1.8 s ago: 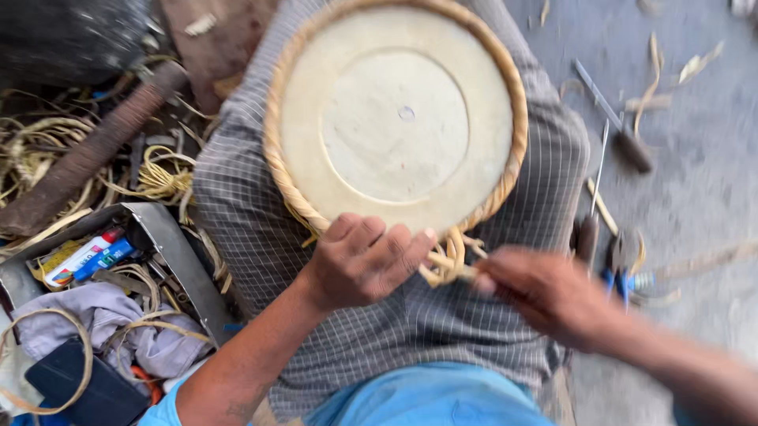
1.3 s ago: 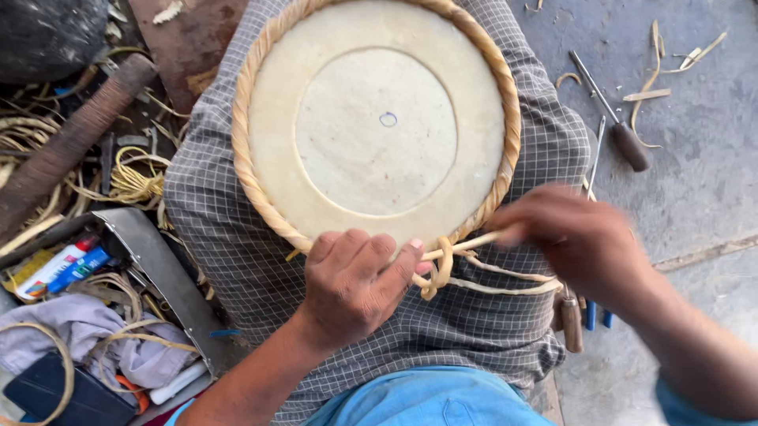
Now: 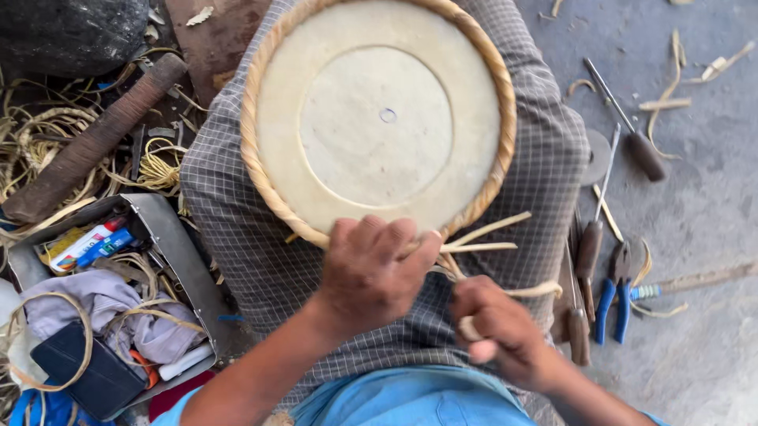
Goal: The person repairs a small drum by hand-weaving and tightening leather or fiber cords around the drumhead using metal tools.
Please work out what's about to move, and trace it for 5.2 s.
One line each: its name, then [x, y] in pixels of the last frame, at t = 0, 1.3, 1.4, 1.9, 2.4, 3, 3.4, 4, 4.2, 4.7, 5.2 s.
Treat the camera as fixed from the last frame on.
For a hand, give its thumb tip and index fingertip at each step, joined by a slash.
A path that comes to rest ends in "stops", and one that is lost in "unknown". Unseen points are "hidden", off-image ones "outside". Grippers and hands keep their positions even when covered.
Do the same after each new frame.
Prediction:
small drum with braided rim: [378, 122] [454, 142] [461, 140] [467, 149] [437, 165] [429, 147] [440, 159] [436, 166] stops
long wooden-handled lacing awl: [577, 314] [586, 320] [575, 308] [616, 351] [570, 366] [570, 352] [506, 332] [512, 359] stops
rawhide lacing strip: [503, 296] [545, 293] stops
rawhide lacing strip: hidden hidden hidden hidden hidden hidden hidden [424, 298] [428, 279] [421, 332] [451, 377]
left hand: [427, 257]/[433, 237] [450, 166]/[456, 143] [452, 165]/[459, 141] [446, 256]/[455, 239] [462, 283]/[469, 283] [456, 266]/[464, 270] [466, 290]/[474, 286] [385, 270]/[371, 265] [442, 280]/[417, 283] [421, 269]/[437, 269] [438, 313]/[431, 298]
right hand: [469, 363]/[466, 344] [585, 370]/[593, 315] [568, 352]/[577, 295] [641, 401]/[630, 342] [593, 415]/[589, 365] [575, 390]/[596, 354] [517, 363]/[522, 312] [529, 346]/[554, 319] [467, 347]/[470, 307] [425, 355]/[415, 388] outside

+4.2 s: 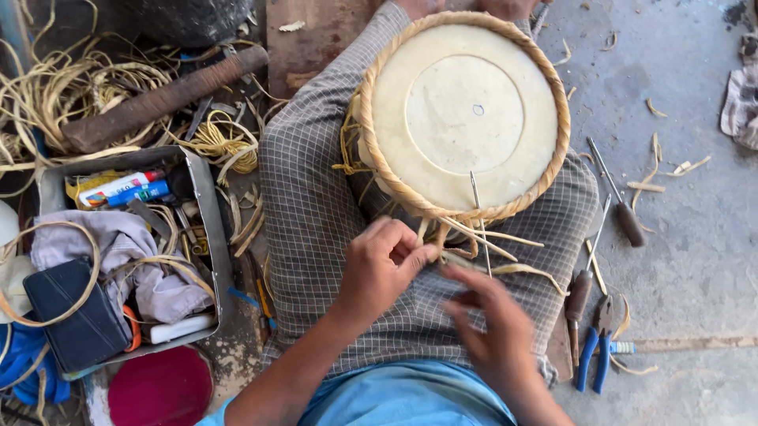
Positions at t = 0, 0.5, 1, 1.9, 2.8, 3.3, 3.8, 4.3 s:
long wooden-handled lacing awl: [487, 260] [487, 260] [487, 260] [487, 260] [487, 260] [487, 260] [487, 260] [476, 281]
rawhide lacing strip: [426, 237] [408, 292] [437, 317] [596, 261] [454, 339] [469, 306] [455, 297] [439, 256]
left hand: [435, 245]/[413, 246] [417, 238]/[429, 244] [430, 268]/[425, 256] [502, 278]/[474, 261] [481, 321]/[484, 276] [497, 257]/[497, 246] [478, 233]/[475, 229] [448, 192]/[442, 185]
right hand: [447, 309]/[454, 273] [405, 321]/[391, 351] [470, 406]/[442, 389] [730, 265]/[729, 260] [485, 308]/[487, 288] [518, 280]/[534, 264] [507, 261]/[523, 252] [471, 323]/[479, 290]

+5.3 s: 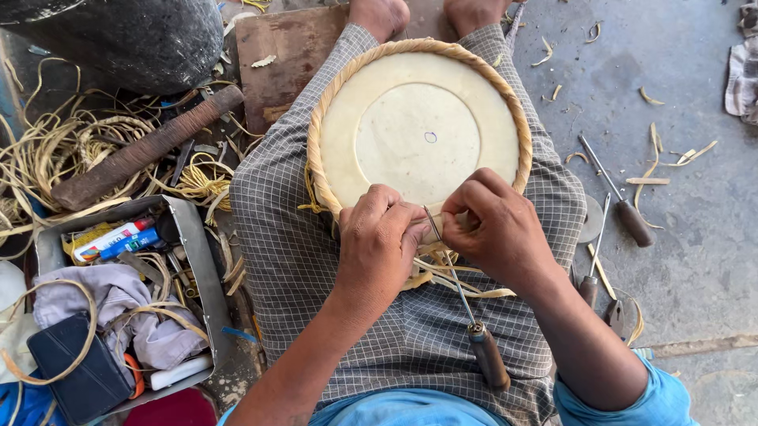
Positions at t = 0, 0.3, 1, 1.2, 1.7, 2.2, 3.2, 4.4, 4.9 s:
long wooden-handled lacing awl: [467, 308] [467, 308] [457, 315] [474, 339] [571, 308] [568, 322] [561, 356] stops
small grey rag: hidden hidden hidden hidden hidden [529, 320] outside hidden [464, 290]
rawhide lacing strip: [426, 243] [408, 231] [422, 176] [425, 224] [398, 218] [395, 260] [468, 321] [453, 268] [446, 251]
left hand: [431, 230]/[424, 215] [381, 252]/[373, 250] [405, 200]/[407, 175] [419, 216]/[412, 197] [398, 241]/[382, 236] [355, 323]/[369, 272] [445, 227]/[432, 219] [402, 227]/[396, 224] [414, 292]/[418, 252]
right hand: [449, 222]/[456, 215] [460, 211]/[467, 203] [454, 339]/[437, 299] [488, 392]/[480, 345] [562, 351]/[577, 327] [542, 329]/[540, 311] [537, 393]/[540, 403] [435, 282]/[433, 314] [446, 275]/[417, 247]

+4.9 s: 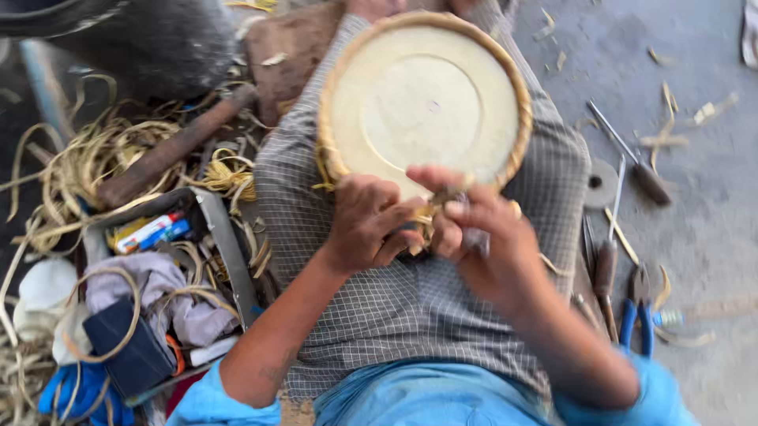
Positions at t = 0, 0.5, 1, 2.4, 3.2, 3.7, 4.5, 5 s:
small grey rag: [471, 234] [484, 240] [503, 226] [552, 313] [471, 278] [472, 257] [452, 294] [597, 291]
rawhide lacing strip: [450, 199] [457, 213] [457, 221] [497, 272] [504, 225] stops
left hand: [423, 241]/[425, 205] [431, 227]/[434, 202] [428, 222]/[432, 204] [430, 228]/[429, 197] [438, 235]/[424, 199] [439, 230]/[415, 207] [432, 218]/[423, 210] [432, 229]/[419, 213]
right hand: [452, 222]/[423, 199] [477, 240]/[480, 226] [479, 225]/[491, 226] [532, 314]/[512, 323] [473, 292]/[468, 244] [462, 255]/[457, 272] [451, 285]/[457, 283] [583, 294]/[586, 275]

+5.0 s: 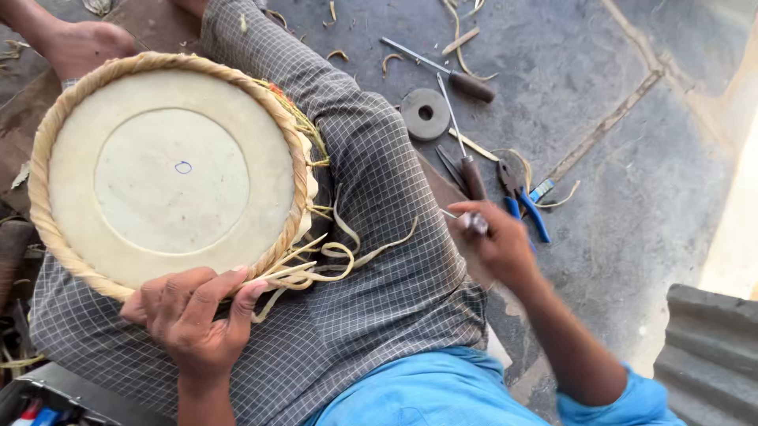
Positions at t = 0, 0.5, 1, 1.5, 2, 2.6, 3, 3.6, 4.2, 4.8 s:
small drum with braided rim: [172, 180] [170, 195] [170, 166] [198, 170] [167, 152] [150, 149] [147, 149] [106, 171] stops
long wooden-handled lacing awl: [466, 258] [478, 251] [399, 282] [368, 269] [360, 285] [376, 268] [373, 276] [338, 259] stops
small grey rag: [473, 222] [477, 247] [482, 272] stops
rawhide lacing strip: [377, 251] [377, 251] [377, 251] [377, 251] [377, 251] [377, 251] [377, 251] [358, 250] [260, 262] [358, 243]
left hand: [263, 285]/[243, 274] [289, 274]/[258, 268] [236, 218]/[214, 194] [231, 206]/[209, 186] [245, 226]/[228, 195] [257, 236]/[234, 208] [268, 244]/[244, 215] [197, 281]/[197, 267] [347, 326]/[341, 319] [266, 334]/[264, 321]
right hand: [463, 232]/[458, 213] [482, 267]/[487, 243] [441, 314]/[420, 271] [402, 307]/[390, 255] [398, 311]/[365, 285] [404, 301]/[391, 268] [400, 302]/[378, 275] [291, 298]/[284, 255] [408, 260]/[390, 216] [473, 163]/[460, 157]

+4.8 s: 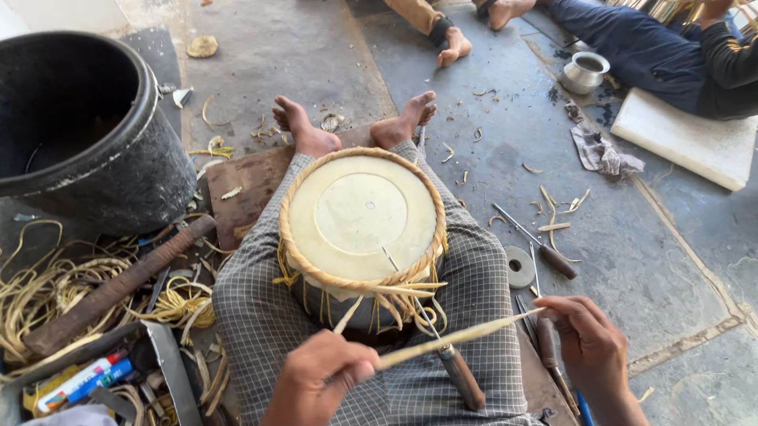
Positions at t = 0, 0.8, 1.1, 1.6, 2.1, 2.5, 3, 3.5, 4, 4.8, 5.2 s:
long wooden-handled lacing awl: [438, 337] [438, 337] [418, 345] [415, 342] [411, 342] [411, 342] [411, 342] [407, 351] [513, 347] [530, 379] [530, 379]
small grey rag: [537, 425] [537, 425] [537, 425] [537, 425] [537, 425] [537, 425] [537, 425] [537, 425] [537, 425] [449, 372] [411, 369]
rawhide lacing strip: [444, 340] [333, 330] [356, 277] [354, 281] [365, 275] [356, 282] [342, 296] [356, 245] [313, 286] [316, 295] [293, 330]
left hand: [370, 370]/[370, 361] [418, 341]/[416, 335] [368, 268]/[361, 267] [363, 270]/[357, 272] [372, 269]/[365, 270] [347, 295]/[338, 294] [307, 309]/[303, 295] [319, 255]/[328, 234] [278, 295]/[270, 292] [265, 324]/[267, 292] [264, 357]/[265, 332]
right hand: [549, 308]/[540, 299] [447, 342]/[464, 328] [419, 392]/[417, 352] [416, 395]/[414, 357] [431, 286]/[427, 266] [391, 268]/[386, 259] [395, 257]/[392, 247] [417, 384]/[401, 343] [530, 405]/[530, 376] [456, 367]/[448, 359] [395, 334]/[386, 338]

